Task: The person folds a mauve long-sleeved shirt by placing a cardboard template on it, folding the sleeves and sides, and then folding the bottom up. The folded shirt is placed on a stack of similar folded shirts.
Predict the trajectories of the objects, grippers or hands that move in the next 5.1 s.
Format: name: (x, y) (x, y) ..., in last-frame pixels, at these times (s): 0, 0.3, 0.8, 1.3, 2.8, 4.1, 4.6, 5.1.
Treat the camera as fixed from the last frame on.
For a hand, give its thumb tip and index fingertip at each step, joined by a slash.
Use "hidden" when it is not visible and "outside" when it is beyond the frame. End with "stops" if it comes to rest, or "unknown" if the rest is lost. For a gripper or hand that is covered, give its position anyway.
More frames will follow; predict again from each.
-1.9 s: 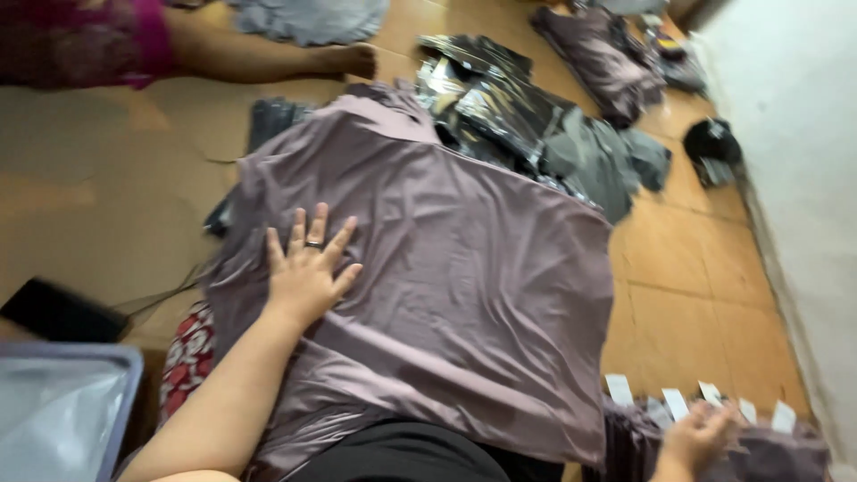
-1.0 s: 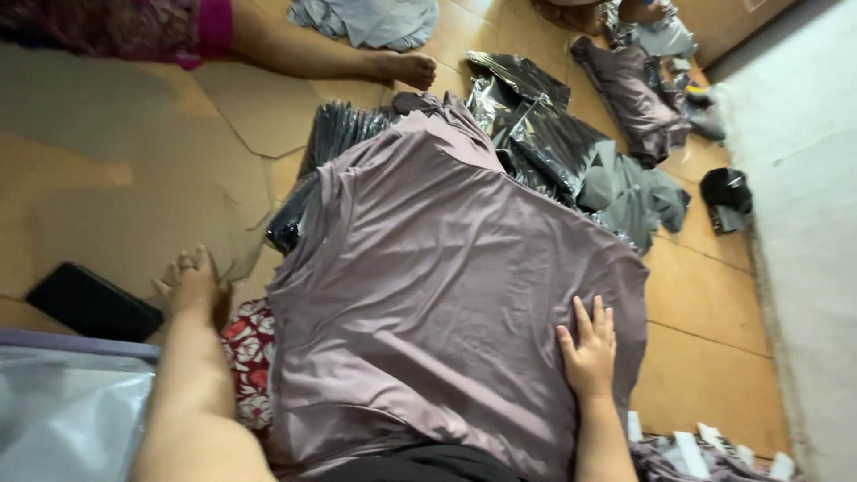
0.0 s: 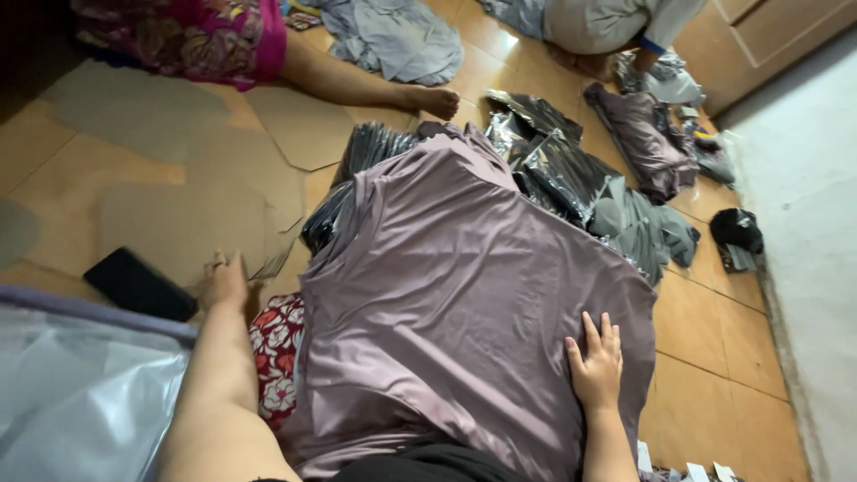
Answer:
mauve long-sleeved shirt: (471, 308) (471, 308) (471, 308) (471, 308) (504, 316) (483, 323) (461, 325) (455, 325)
brown cardboard template: (181, 230) (180, 226) (177, 221) (401, 243) (423, 271) (490, 259) stops
left hand: (257, 282)/(238, 254) (236, 266)/(242, 272) (216, 262)/(221, 262) (259, 296)/(264, 296) (335, 424)/(336, 421) outside (437, 162)/(427, 157) (391, 247)/(384, 206)
right hand: (569, 341)/(586, 314) (569, 339)/(586, 314) (570, 343)/(586, 318) (520, 344)/(597, 299) (414, 358)/(401, 322) outside/(629, 448) (661, 395)/(662, 390) (649, 374)/(642, 372)

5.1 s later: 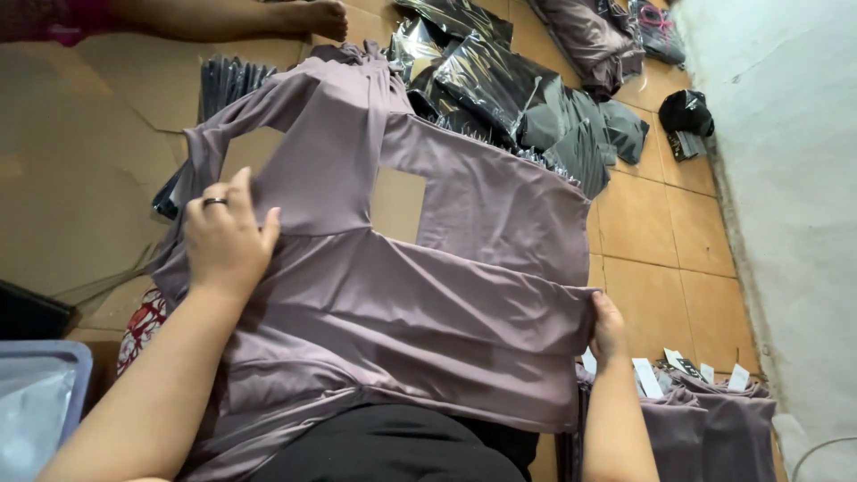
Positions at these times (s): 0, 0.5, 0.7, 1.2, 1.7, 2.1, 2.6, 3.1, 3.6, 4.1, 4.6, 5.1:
mauve long-sleeved shirt: (402, 274) (403, 276) (404, 277) (398, 271) (381, 328) (384, 319) (370, 309) (375, 289) (394, 291) (394, 293) (392, 281) (382, 277)
left hand: (270, 216)/(241, 171) (274, 196)/(275, 212) (301, 319)/(326, 274) (289, 297)/(318, 264) (314, 408)/(316, 340) (321, 282)/(309, 229) (305, 297)/(295, 225) (270, 255)/(289, 244) (270, 265)/(284, 271) (357, 262)/(364, 233) (365, 259)/(362, 229) (323, 180)/(316, 155)
right hand: (595, 290)/(588, 289) (597, 309)/(611, 297) (543, 361)/(555, 319) (569, 342)/(555, 320) (581, 409)/(569, 358) (442, 305)/(418, 296) (410, 114)/(413, 111) (638, 95)/(625, 67) (596, 288)/(583, 300) (445, 276)/(427, 267) (404, 244)/(401, 237) (406, 243)/(397, 237)

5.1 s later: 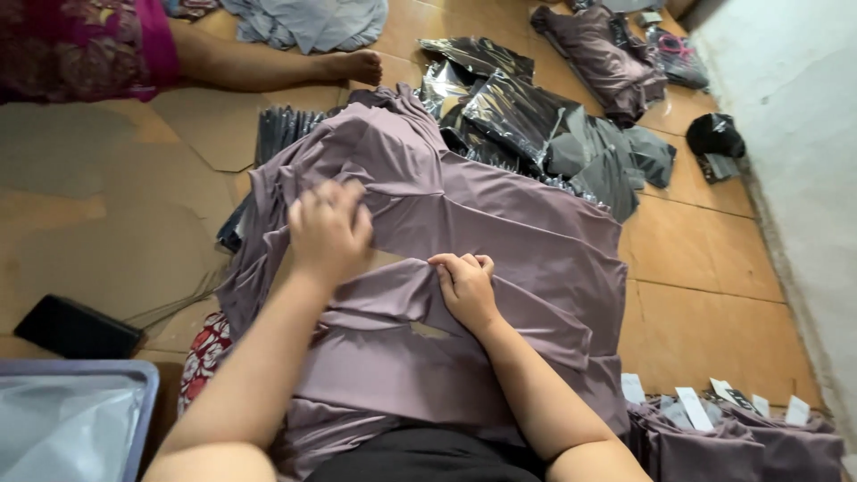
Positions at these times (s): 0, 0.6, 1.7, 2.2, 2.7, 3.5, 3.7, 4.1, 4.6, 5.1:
mauve long-sleeved shirt: (415, 301) (426, 297) (405, 330) (403, 327) (394, 335) (415, 333) (426, 341) (439, 350) (443, 344) (436, 348)
left hand: (364, 211)/(358, 188) (389, 155)/(360, 152) (300, 332)/(278, 344) (299, 331)/(277, 341) (304, 333)/(283, 342) (297, 330)/(305, 326) (318, 303)/(313, 309) (428, 336)/(449, 312) (428, 396)/(465, 327) (429, 396)/(464, 329)
right hand: (440, 268)/(431, 262) (438, 275)/(432, 266) (645, 332)/(641, 335) (593, 349)/(603, 326) (404, 193)/(416, 187) outside (680, 388)/(698, 383) (602, 346)/(597, 362) (600, 353)/(612, 349) (588, 345)/(603, 324)

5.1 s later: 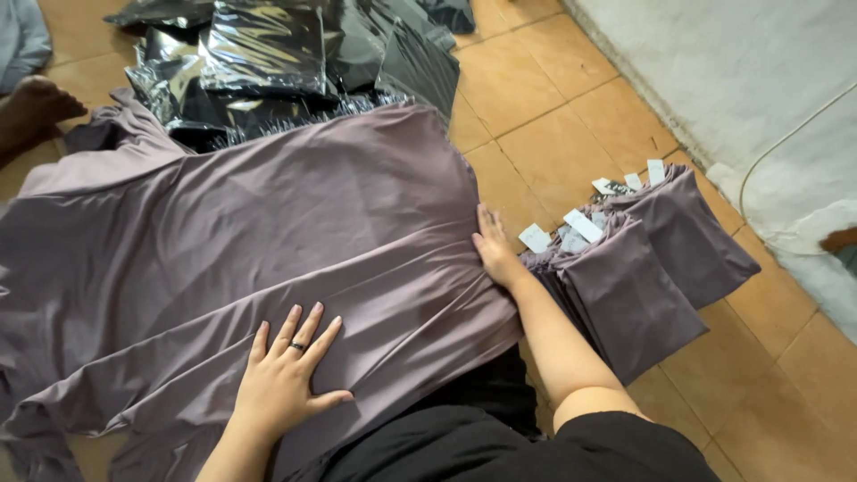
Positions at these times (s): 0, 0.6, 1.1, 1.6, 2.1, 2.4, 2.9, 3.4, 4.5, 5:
mauve long-sleeved shirt: (335, 345) (332, 344) (330, 346) (327, 353) (294, 379) (255, 401) outside outside (255, 380) (267, 367)
left hand: (351, 396)/(337, 321) (352, 393)/(338, 320) (352, 392)/(339, 320) (352, 393)/(339, 321) (412, 363)/(411, 305) (441, 303)/(432, 285) (141, 456)/(133, 420) (112, 446)/(109, 426) (234, 351)/(188, 317) (227, 351)/(184, 315)
right hand: (474, 236)/(477, 208) (496, 243)/(489, 225) (511, 256)/(505, 238) (497, 253)/(491, 245) (472, 282)/(468, 257) (430, 346)/(418, 319) (382, 373)/(357, 360) (321, 365)/(313, 354) (357, 271)/(357, 221) (371, 296)/(361, 277)

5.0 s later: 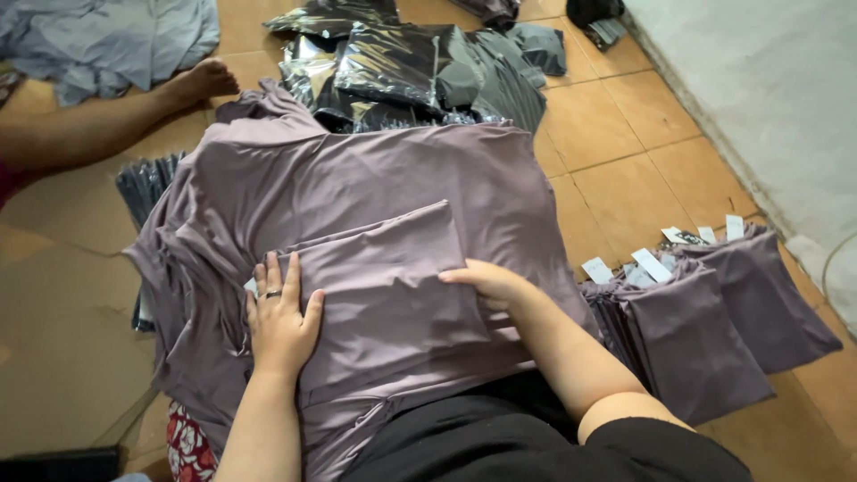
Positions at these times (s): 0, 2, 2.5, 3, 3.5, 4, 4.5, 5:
mauve long-sleeved shirt: (375, 295) (797, 278) (786, 285) (799, 277) (727, 276) stops
mauve long-sleeved shirt: (362, 190) (362, 190) (362, 190) (362, 190) (362, 190) (373, 279) (378, 277) (379, 273)
right hand: (442, 277)/(434, 261) (768, 262)/(794, 256) (749, 240)/(762, 243) (753, 235)/(781, 230) (538, 262)/(536, 232) (497, 283)/(505, 244) (435, 285)/(431, 249) (438, 283)/(433, 248)

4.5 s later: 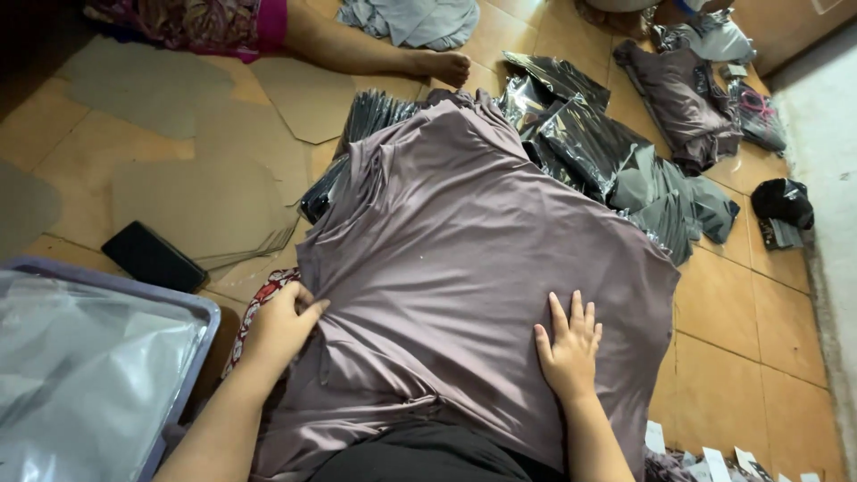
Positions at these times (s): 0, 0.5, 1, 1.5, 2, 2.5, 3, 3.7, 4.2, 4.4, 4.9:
brown cardboard template: (194, 212) (194, 212) (194, 212) (200, 185) (198, 178) (572, 298) (562, 228) (449, 251) (440, 242) (444, 240) (431, 244)
mauve long-sleeved shirt: (475, 288) (482, 285) (482, 285) (482, 285) (482, 285) (482, 285) (460, 306) (527, 304) (516, 302) (519, 303) (506, 300)
left hand: (325, 303)/(311, 303) (294, 225)/(283, 184) (270, 242)/(244, 215) (247, 231)/(247, 242) (223, 209)/(222, 211) (337, 305)/(343, 297) (326, 304)/(316, 312) (340, 341)/(318, 359) (347, 393)/(333, 373) (331, 402)/(304, 405) (309, 447)/(299, 424)
right hand: (537, 328)/(552, 297) (540, 327)/(554, 297) (540, 327)/(556, 295) (541, 327)/(556, 297) (543, 329)/(558, 298) (524, 342)/(619, 310) (593, 326)/(594, 304) (449, 323)/(440, 302) (443, 322)/(437, 296) (435, 337)/(438, 302) (428, 391)/(411, 355)

